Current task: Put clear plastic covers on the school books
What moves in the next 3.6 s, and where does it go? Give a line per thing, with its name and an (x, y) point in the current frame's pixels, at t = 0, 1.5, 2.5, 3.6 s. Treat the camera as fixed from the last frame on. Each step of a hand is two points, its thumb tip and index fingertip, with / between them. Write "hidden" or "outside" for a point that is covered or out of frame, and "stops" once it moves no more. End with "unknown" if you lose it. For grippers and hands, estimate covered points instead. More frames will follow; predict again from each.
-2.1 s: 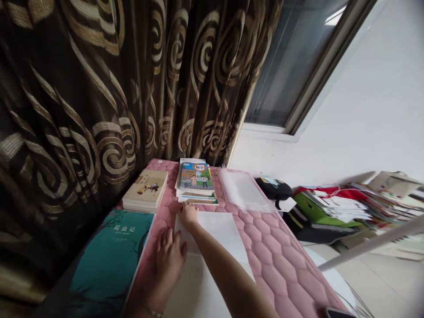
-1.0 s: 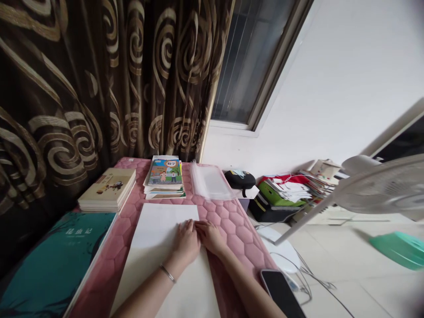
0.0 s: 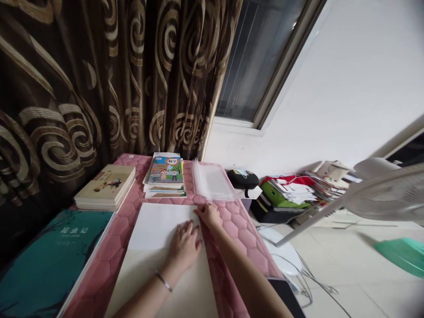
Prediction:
left hand: (199, 240)/(198, 228) (198, 239)/(198, 230) (159, 217)/(158, 205) (150, 217)/(145, 205)
right hand: (197, 211)/(201, 211) (197, 212)/(202, 215) (195, 221)/(192, 215) (185, 214)/(189, 205)

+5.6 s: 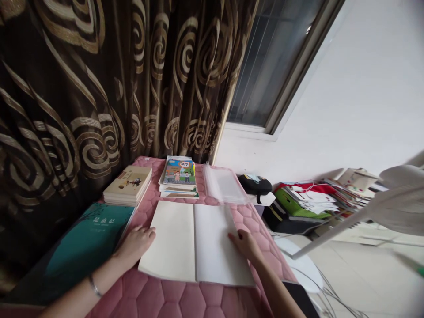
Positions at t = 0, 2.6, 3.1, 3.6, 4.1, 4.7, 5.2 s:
green and cream school book in a clear cover: (195, 240) (172, 234) (176, 232) (181, 232) stops
right hand: (231, 234)/(236, 241) (173, 233)/(173, 221) (196, 224)/(201, 217) (202, 223)/(205, 219) (182, 224)/(188, 212) (192, 221)/(196, 211) (189, 223)/(193, 211)

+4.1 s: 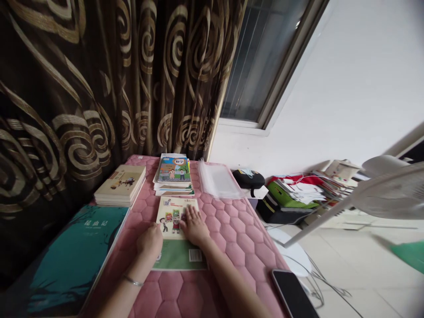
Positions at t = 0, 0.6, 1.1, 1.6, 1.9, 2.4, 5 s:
left hand: (156, 226)/(155, 231) (183, 213)/(183, 203) (170, 209)/(169, 200) (170, 208)/(169, 199) (181, 237)/(182, 221) (160, 254)/(168, 236) (154, 219)/(154, 219)
right hand: (178, 222)/(184, 210) (188, 219)/(192, 208) (185, 220)/(188, 208) (188, 208)/(190, 198) (188, 209)/(191, 199) (170, 247)/(170, 229) (202, 219)/(197, 225)

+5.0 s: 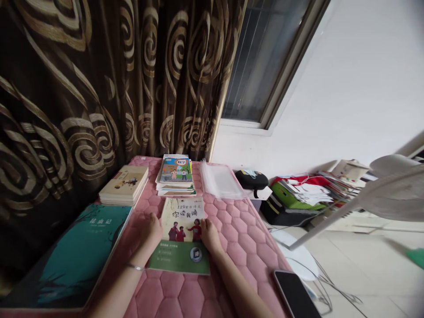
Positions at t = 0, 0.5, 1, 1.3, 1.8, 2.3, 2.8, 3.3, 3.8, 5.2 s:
green and cream school book in a clear cover: (182, 232) (185, 230) (184, 230) (184, 230) (183, 230) (183, 229) (183, 228) (183, 224) stops
left hand: (157, 218)/(156, 218) (162, 219)/(160, 214) (183, 209)/(181, 199) (177, 209)/(177, 199) (181, 211)/(180, 201) (170, 251)/(174, 233) (164, 254)/(166, 237) (167, 258)/(166, 234) (167, 258)/(174, 246) (152, 256)/(159, 249)
right hand: (204, 219)/(199, 225) (205, 218)/(204, 218) (204, 219)/(204, 213) (197, 214)/(197, 209) (191, 208)/(191, 200) (179, 220)/(182, 208) (201, 247)/(201, 232) (201, 241)/(199, 226) (194, 257)/(193, 244) (207, 260)/(204, 254)

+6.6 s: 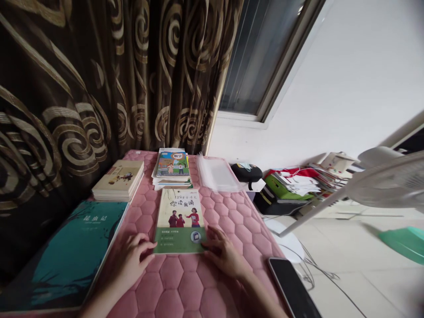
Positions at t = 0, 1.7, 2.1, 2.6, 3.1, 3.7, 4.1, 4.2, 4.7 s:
green and cream school book in a clear cover: (180, 218) (183, 209) stops
left hand: (151, 252)/(156, 246) (153, 203)/(154, 198) (154, 213)/(159, 212) (176, 227)/(182, 226) (151, 226)/(156, 221) (151, 227)/(157, 224) (174, 226)/(178, 225) (171, 226)/(175, 226) (147, 226)/(154, 225)
right hand: (206, 250)/(201, 244) (214, 217)/(212, 222) (215, 217)/(212, 220) (184, 228)/(186, 222) (214, 228)/(210, 226) (210, 230)/(207, 225) (183, 225)/(184, 220) (187, 227)/(187, 222) (214, 227)/(209, 225)

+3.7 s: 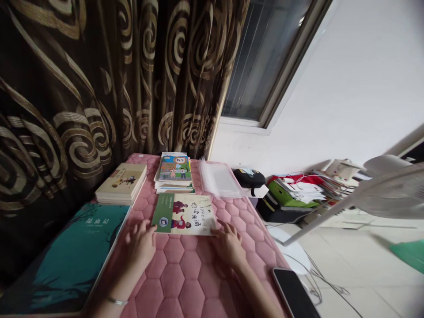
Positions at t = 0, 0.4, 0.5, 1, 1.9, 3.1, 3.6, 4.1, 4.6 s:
left hand: (153, 231)/(158, 228) (176, 231)/(180, 230) (172, 231)/(176, 231) (148, 230)/(155, 230) (182, 237)/(183, 234) (164, 207)/(162, 211) (161, 209)/(160, 207) (175, 247)/(180, 246) (154, 245)/(159, 243)
right hand: (212, 236)/(208, 230) (185, 230)/(186, 225) (188, 232)/(188, 227) (216, 233)/(210, 231) (196, 202)/(198, 201) (198, 205)/(199, 209) (202, 208)/(201, 206) (182, 250)/(183, 245) (208, 246)/(203, 244)

